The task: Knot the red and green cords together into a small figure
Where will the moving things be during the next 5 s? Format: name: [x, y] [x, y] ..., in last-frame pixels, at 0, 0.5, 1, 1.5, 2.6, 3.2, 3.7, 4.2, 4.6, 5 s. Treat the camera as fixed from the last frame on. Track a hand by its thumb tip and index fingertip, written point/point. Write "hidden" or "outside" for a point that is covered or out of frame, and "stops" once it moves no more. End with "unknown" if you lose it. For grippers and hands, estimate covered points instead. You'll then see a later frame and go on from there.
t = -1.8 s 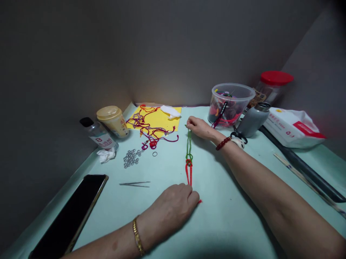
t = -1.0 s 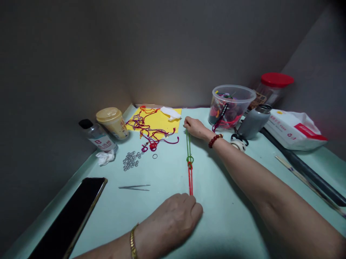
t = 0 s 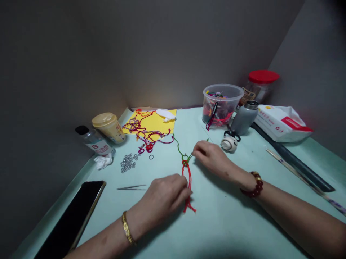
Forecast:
left hand: [188, 190]/[185, 194] [178, 175]/[179, 178] [176, 172]/[177, 176] [176, 172]/[179, 171] [185, 177]/[189, 179] [180, 168]/[178, 169] [178, 165]/[178, 170] [179, 165]/[179, 170] [179, 166]/[181, 168] [182, 168]/[182, 171]
right hand: [195, 151]/[196, 156] [195, 169]/[197, 172] [199, 166]/[198, 169] [198, 169]/[193, 170] [198, 166]/[197, 168] [197, 166]/[193, 169] [196, 164]/[195, 167] [192, 167]/[195, 171] [192, 170]/[192, 168] [193, 168]/[193, 169]

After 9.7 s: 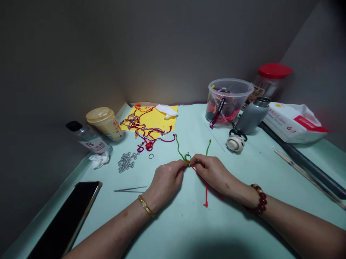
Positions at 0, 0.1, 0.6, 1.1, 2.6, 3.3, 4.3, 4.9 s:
left hand: [182, 169]/[187, 170] [181, 169]/[187, 170] [182, 176]/[178, 182] [178, 182]/[175, 187] [159, 191]/[157, 185] [179, 199]/[176, 206] [198, 207]/[201, 207] [200, 208]/[204, 208]
right hand: [199, 166]/[190, 168] [199, 166]/[190, 168] [201, 173]/[206, 176] [210, 186]/[214, 192] [213, 186]/[218, 194] [217, 189]/[216, 195] [204, 183]/[198, 184] [208, 184]/[205, 188]

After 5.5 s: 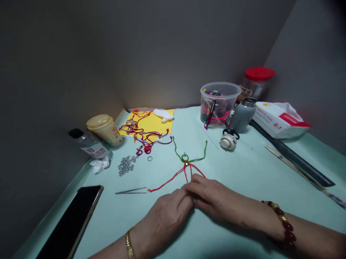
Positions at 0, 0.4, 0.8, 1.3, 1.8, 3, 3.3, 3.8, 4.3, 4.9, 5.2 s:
left hand: [188, 207]/[190, 212] [184, 168]/[184, 174] [183, 156]/[187, 155] [183, 155]/[187, 154] [186, 159]/[189, 163] [185, 159]/[189, 161] [185, 161]/[189, 163] [186, 160]/[188, 163] [180, 158]/[183, 158] [186, 168]/[181, 174] [185, 168]/[182, 173]
right hand: [193, 201]/[187, 203] [189, 200]/[190, 205] [191, 200]/[192, 205] [194, 196]/[193, 202] [194, 198]/[194, 204] [201, 201]/[193, 209] [195, 203]/[191, 211] [189, 212]/[192, 221] [197, 212]/[187, 216] [192, 166]/[193, 170] [194, 165]/[194, 170]

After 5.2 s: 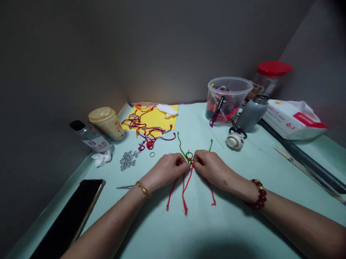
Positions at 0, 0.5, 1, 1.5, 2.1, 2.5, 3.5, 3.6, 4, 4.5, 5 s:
left hand: [188, 166]/[185, 170] [185, 164]/[182, 166] [184, 164]/[185, 165] [184, 162]/[185, 167] [182, 162]/[185, 167] [194, 171]/[183, 166] [181, 189]/[182, 192] [182, 189]/[182, 192] [185, 191]/[186, 195] stops
right hand: [197, 162]/[198, 167] [195, 164]/[194, 163] [196, 162]/[194, 165] [196, 162]/[193, 165] [194, 161]/[193, 167] [203, 156]/[200, 155] [174, 146]/[179, 146] [177, 144]/[179, 146] [187, 130]/[185, 133] stops

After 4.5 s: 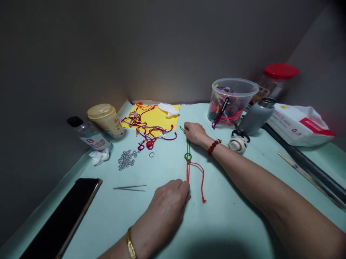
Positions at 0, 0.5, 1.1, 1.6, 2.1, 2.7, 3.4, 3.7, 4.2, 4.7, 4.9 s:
right hand: [188, 132]/[185, 132] [187, 131]/[185, 132] [189, 132]/[188, 134] [192, 132]/[189, 133] [199, 128]/[194, 125] [185, 124]/[189, 132] [187, 127]/[187, 128] [190, 123]/[195, 127] [185, 134]/[186, 134] [191, 125]/[190, 128] [191, 123]/[191, 126]

